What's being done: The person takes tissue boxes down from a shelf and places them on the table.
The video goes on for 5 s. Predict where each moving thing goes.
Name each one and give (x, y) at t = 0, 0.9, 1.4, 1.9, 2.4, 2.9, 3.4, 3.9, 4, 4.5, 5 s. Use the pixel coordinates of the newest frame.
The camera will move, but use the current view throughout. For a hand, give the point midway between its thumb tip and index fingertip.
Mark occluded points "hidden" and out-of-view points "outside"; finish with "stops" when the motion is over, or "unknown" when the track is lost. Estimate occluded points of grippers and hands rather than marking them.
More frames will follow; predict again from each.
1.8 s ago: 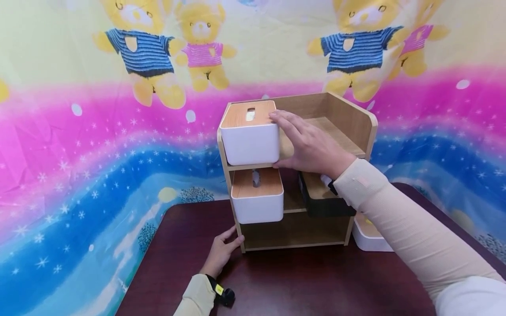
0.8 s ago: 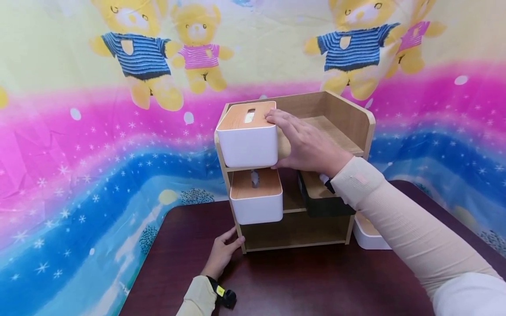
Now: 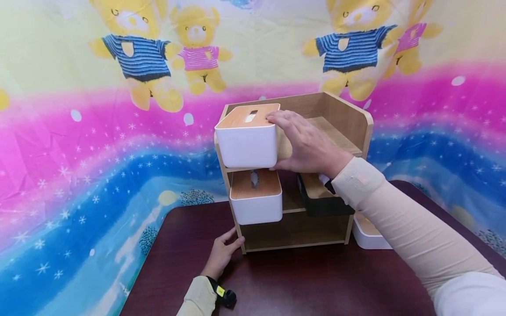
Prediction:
white tissue box with wooden lid: (248, 134) (258, 135) (259, 135) (262, 135) (264, 135) (274, 134) (273, 136) (275, 136) (275, 135) (275, 134) (284, 128)
right hand: (273, 145) (267, 150) (267, 151) (264, 152) (261, 154) (258, 154) (258, 153) (261, 152) (261, 152) (259, 152) (265, 147)

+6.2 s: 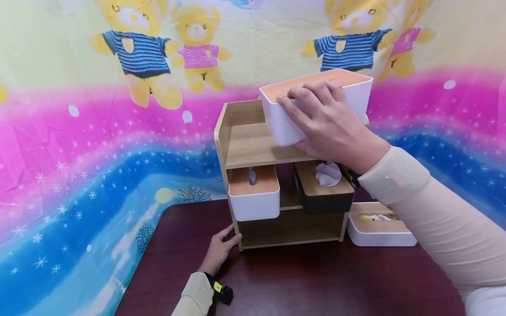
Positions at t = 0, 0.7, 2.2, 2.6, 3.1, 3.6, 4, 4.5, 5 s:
white tissue box with wooden lid: (316, 105) (338, 96) (395, 83) (408, 79) (419, 78) (432, 82) (441, 83) (448, 89) (449, 100)
right hand: (289, 118) (310, 110) (365, 95) (377, 94) (385, 93) (404, 96) (415, 93) (423, 96) (428, 109)

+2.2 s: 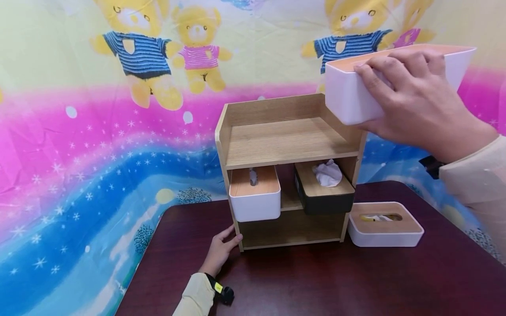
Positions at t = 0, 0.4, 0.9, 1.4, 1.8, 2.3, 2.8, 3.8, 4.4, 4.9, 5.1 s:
white tissue box with wooden lid: (395, 83) (408, 80) (419, 78) (432, 82) (441, 83) (448, 89) (449, 100) (455, 122) (460, 142) (460, 156) (458, 162)
right hand: (365, 95) (378, 94) (386, 93) (404, 96) (415, 93) (423, 96) (428, 109) (439, 139) (446, 160) (446, 172) (445, 178)

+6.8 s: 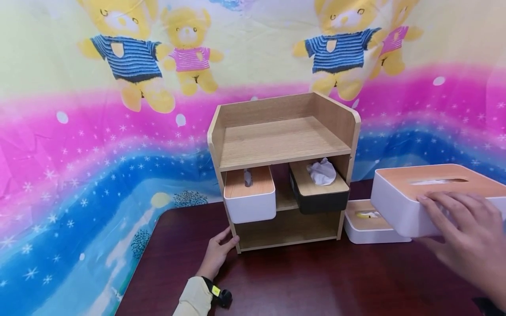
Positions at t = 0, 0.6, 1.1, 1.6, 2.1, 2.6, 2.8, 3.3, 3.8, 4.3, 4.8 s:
white tissue box with wooden lid: (443, 198) (438, 206) (436, 212) (435, 220) (434, 226) (430, 230) (429, 237) (426, 244) (423, 247) (421, 253) (418, 260)
right hand: (426, 218) (424, 229) (421, 236) (420, 244) (418, 250) (415, 256) (414, 262) (411, 270) (409, 274) (408, 277) (407, 284)

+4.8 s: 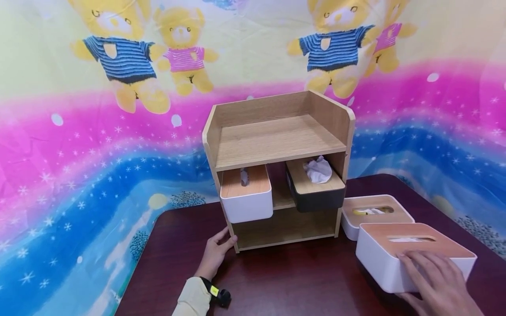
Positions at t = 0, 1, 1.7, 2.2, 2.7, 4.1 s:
white tissue box with wooden lid: (414, 255) (412, 260) (412, 263) (411, 264) (409, 265) (410, 270)
right hand: (403, 279) (400, 282) (396, 285) (398, 290) (398, 296) (387, 298)

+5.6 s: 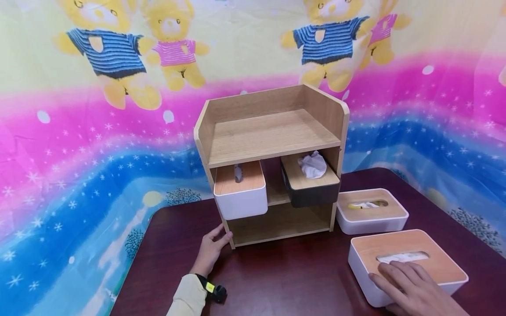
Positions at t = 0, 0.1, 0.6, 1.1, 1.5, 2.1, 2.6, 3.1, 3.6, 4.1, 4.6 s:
right hand: (379, 296) (379, 297) (376, 297) (377, 297) (378, 295) (380, 270) (376, 228) (367, 201) (356, 176) (357, 167) (353, 172)

